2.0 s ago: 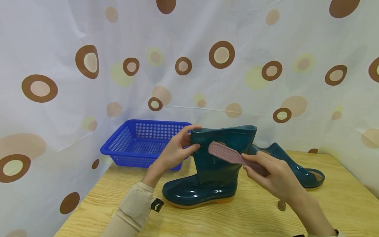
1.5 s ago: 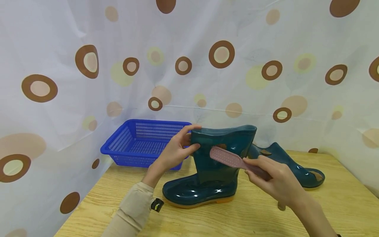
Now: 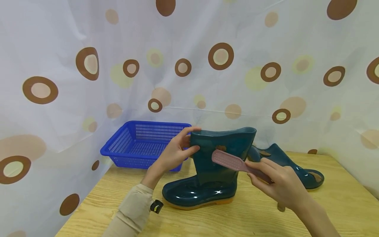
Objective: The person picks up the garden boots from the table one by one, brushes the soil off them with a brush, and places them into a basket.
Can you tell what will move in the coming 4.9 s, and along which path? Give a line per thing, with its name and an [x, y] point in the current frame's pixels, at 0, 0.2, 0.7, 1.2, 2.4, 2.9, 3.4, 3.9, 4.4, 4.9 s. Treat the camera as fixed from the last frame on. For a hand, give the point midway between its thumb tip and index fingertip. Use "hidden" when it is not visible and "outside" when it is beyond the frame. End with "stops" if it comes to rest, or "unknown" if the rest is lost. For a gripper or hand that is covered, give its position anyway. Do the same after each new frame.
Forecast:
teal rubber boot: [213, 172] [213, 173] [214, 172] [214, 172] [213, 172] [213, 172] [213, 172] [213, 172] [215, 169] [220, 166]
pink scrub brush: [241, 165] [242, 166] [234, 156] [243, 157] [252, 163] [262, 174] [269, 186] [270, 186] [273, 187] [276, 186]
left hand: [204, 138] [204, 137] [204, 137] [203, 137] [203, 136] [202, 136] [203, 136] [204, 135] [206, 132] [212, 126]
right hand: [249, 168] [250, 170] [245, 162] [250, 162] [260, 168] [270, 178] [276, 190] [278, 190] [281, 190] [284, 190]

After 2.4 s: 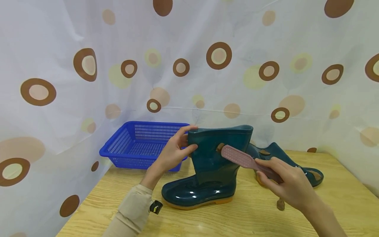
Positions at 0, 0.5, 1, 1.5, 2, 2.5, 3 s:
teal rubber boot: [212, 172] [212, 172] [212, 172] [212, 171] [214, 169] [218, 165] [212, 145]
pink scrub brush: [250, 162] [261, 173] [268, 185] [269, 185] [272, 186] [275, 185] [277, 185]
left hand: [201, 136] [201, 136] [202, 136] [203, 135] [205, 132] [210, 126] [205, 107]
right hand: [259, 167] [269, 177] [275, 188] [277, 189] [280, 189] [283, 188] [284, 189]

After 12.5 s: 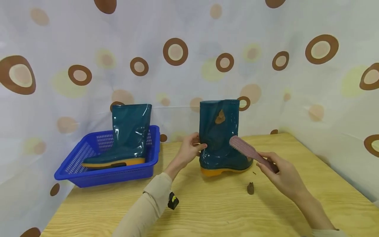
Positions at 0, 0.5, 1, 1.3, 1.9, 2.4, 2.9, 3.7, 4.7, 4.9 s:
teal rubber boot: [220, 142] [213, 148] [200, 158] [197, 161] [197, 163] [194, 166] stops
pink scrub brush: [253, 153] [248, 151] [236, 143] [227, 139] [214, 141] [212, 143] [211, 145] [214, 149] [212, 145] [212, 146]
left hand: [211, 140] [200, 147] [190, 153] [188, 157] [187, 160] [186, 157] [183, 152] [181, 153] stops
right hand: [260, 159] [256, 159] [244, 151] [236, 147] [221, 148] [219, 149] [219, 150] [222, 154] [221, 151] [220, 151]

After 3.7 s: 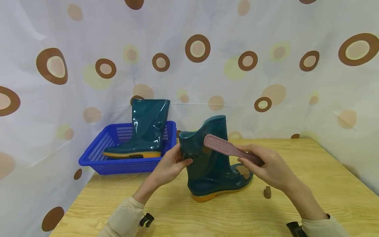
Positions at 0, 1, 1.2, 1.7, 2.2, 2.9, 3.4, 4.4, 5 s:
pink scrub brush: [233, 149] [232, 145] [231, 146] [235, 151] [238, 153] [235, 148] [238, 151] [242, 154] [238, 144]
right hand: [241, 155] [241, 151] [240, 152] [243, 156] [245, 159] [244, 155] [245, 157] [250, 159] [246, 150]

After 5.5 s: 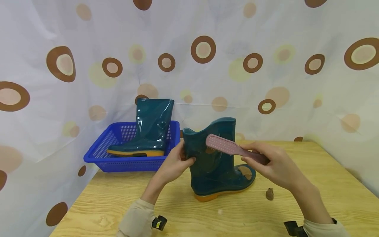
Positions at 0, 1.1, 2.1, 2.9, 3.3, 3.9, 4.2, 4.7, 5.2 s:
pink scrub brush: [236, 149] [243, 155] [234, 151] [243, 155] [246, 147] [237, 146] [240, 147] [243, 151] [245, 148]
right hand: [245, 155] [251, 159] [242, 156] [252, 158] [256, 153] [246, 151] [247, 153] [250, 157] [253, 154]

